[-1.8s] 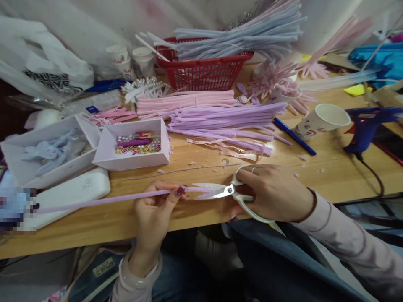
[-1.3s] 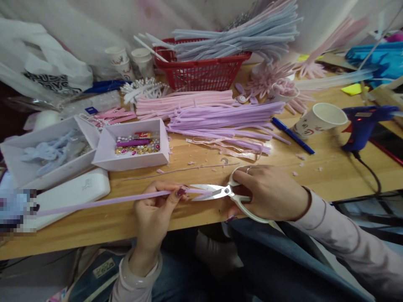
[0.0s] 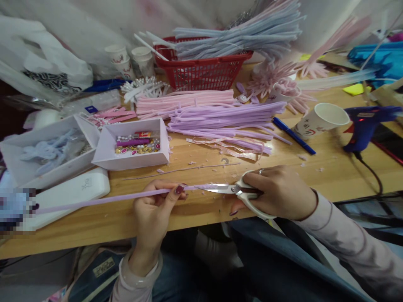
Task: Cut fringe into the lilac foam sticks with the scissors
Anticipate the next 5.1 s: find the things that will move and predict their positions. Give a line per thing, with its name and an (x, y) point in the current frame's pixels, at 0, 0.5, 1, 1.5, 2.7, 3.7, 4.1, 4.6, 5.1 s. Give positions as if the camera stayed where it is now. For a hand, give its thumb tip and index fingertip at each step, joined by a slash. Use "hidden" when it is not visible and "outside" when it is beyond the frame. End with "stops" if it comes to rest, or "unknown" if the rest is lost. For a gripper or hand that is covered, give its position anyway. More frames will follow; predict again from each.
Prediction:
lilac fuzzy craft stick: (123, 197) (128, 197) (128, 196) (130, 193) (126, 187) (127, 189) stops
left hand: (181, 187)/(175, 189) (181, 184)/(171, 191) (181, 185)/(176, 191) (181, 184)/(177, 191) (173, 179)/(168, 180) (176, 182)/(170, 186) (177, 182)/(168, 186) (178, 182)/(168, 186) (180, 183)/(173, 189)
right hand: (234, 197)/(253, 193) (233, 190)/(245, 183) (228, 190)/(242, 185) (229, 193)/(241, 188) (231, 193)/(249, 192) (227, 195)/(242, 187) (226, 198)/(243, 189) (230, 196)/(248, 193) (227, 198)/(241, 188)

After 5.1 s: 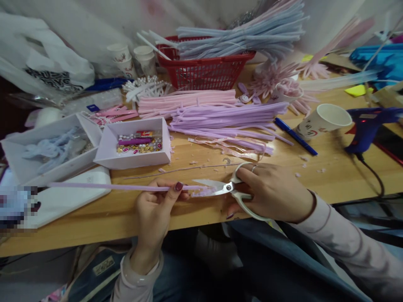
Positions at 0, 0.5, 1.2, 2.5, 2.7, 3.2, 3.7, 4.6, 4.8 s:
lilac fuzzy craft stick: (132, 188) (133, 189) (140, 181) (130, 194) (131, 194) stops
left hand: (182, 182)/(175, 188) (184, 185)/(179, 189) (179, 180)/(171, 180) (180, 182)/(174, 184) (181, 183)/(173, 186) (182, 185)/(175, 186) (184, 186)/(177, 186) stops
right hand: (229, 198)/(243, 188) (227, 201)/(239, 191) (230, 197)/(249, 194) (228, 200)/(245, 191) (228, 209)/(238, 187) (232, 212)/(243, 189) (230, 209)/(243, 192) (231, 206)/(245, 192) (231, 206)/(244, 189)

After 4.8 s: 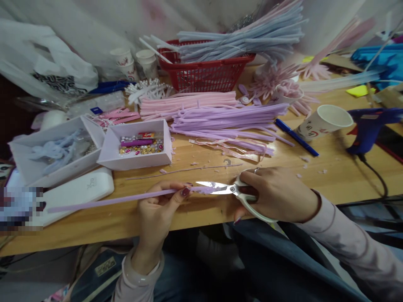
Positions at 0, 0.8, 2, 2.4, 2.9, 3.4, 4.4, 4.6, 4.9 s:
lilac fuzzy craft stick: (133, 197) (134, 198) (127, 192) (117, 211) (113, 204) (122, 199) (128, 187) (136, 179) (137, 179)
white-handled scissors: (232, 189) (234, 191) (269, 178) (266, 172) (274, 166) (224, 184) (223, 190) stops
left hand: (188, 187)/(181, 188) (186, 187)/(179, 185) (153, 183)/(157, 181) (151, 184)/(149, 179) (154, 183)/(157, 180) (178, 190)/(177, 192) (179, 188)/(176, 188) (165, 183)/(164, 186) (167, 184)/(161, 181)
right hand: (231, 207)/(245, 190) (233, 202)/(252, 195) (284, 185)/(285, 182) (282, 179)/(283, 179) (279, 175)/(287, 170) (228, 188)/(235, 184) (228, 195)/(236, 190) stops

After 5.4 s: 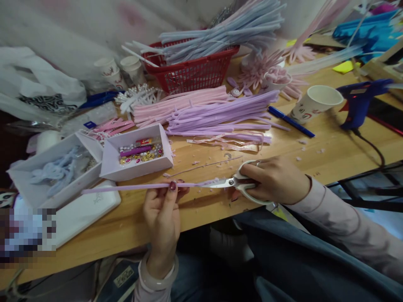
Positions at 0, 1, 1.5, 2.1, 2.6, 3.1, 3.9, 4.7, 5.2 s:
lilac fuzzy craft stick: (148, 186) (148, 193) (146, 192) (152, 195) (154, 194) (156, 193) (153, 197) (160, 196) (161, 190)
white-handled scissors: (231, 182) (228, 180) (230, 180) (229, 182) (229, 184) (231, 184) (240, 179) (226, 182) (230, 184)
left hand: (176, 184)/(169, 184) (179, 185)/(174, 193) (173, 188)/(166, 186) (182, 188)/(173, 192) (181, 189)/(172, 191) (180, 188)/(172, 189) (179, 185)/(172, 186) (190, 190)/(184, 195) (185, 188)/(178, 189)
right hand: (238, 184)/(247, 182) (234, 180)/(240, 177) (238, 182)/(246, 178) (231, 191)/(241, 180) (229, 195)/(240, 181) (235, 190)/(248, 184) (243, 183)/(250, 177) (230, 186)/(236, 177) (234, 189)/(241, 179)

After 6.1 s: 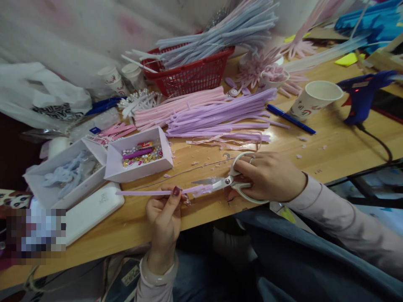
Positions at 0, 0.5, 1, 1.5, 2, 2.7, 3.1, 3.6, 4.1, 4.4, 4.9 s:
lilac fuzzy craft stick: (162, 193) (161, 193) (160, 192) (160, 190) (158, 193) (155, 192) (156, 193) (155, 191) (155, 192) stops
white-handled scissors: (228, 180) (228, 182) (229, 181) (238, 170) (227, 176) (221, 181) (224, 182) (238, 167) (230, 182) (231, 183) (241, 171)
left hand: (180, 189)/(176, 190) (181, 188)/(176, 190) (177, 188)/(171, 188) (175, 187)/(169, 185) (177, 186)/(173, 193) (175, 185)/(176, 196) (175, 185)/(175, 197) (176, 184)/(174, 190) stops
right hand: (233, 184)/(239, 176) (235, 181)/(244, 177) (239, 178)/(244, 176) (243, 173)/(248, 165) (234, 176)/(238, 170) (226, 183)/(231, 174) (229, 183)/(238, 176) (237, 185)/(247, 164) (238, 189)/(245, 178) (240, 185)/(246, 179) (244, 183)/(250, 170)

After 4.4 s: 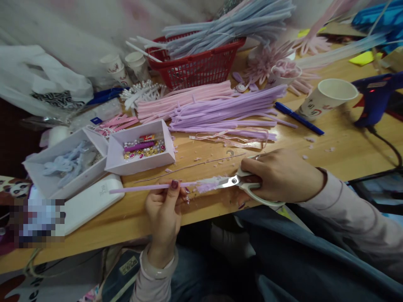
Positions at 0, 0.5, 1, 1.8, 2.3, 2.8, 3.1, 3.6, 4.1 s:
lilac fuzzy craft stick: (157, 186) (157, 189) (159, 195) (163, 188) (167, 185) stops
white-handled scissors: (234, 180) (245, 169) (226, 179) (227, 179) (228, 181) (230, 181) (231, 179) (233, 177) (234, 172)
left hand: (180, 181)/(176, 184) (180, 182)/(177, 186) (192, 190)/(186, 188) (182, 183)/(178, 184) (186, 182)/(176, 182) (183, 182)/(174, 184) (179, 181)/(172, 181) (180, 180)/(173, 179) (183, 180)/(176, 184)
right hand: (243, 183)/(249, 177) (248, 182)/(255, 168) (228, 191)/(238, 174) (229, 187)/(240, 174) (233, 187)/(241, 176) (233, 186)/(244, 176) (237, 183)/(249, 178) (241, 178)/(249, 175) (244, 175)/(247, 171)

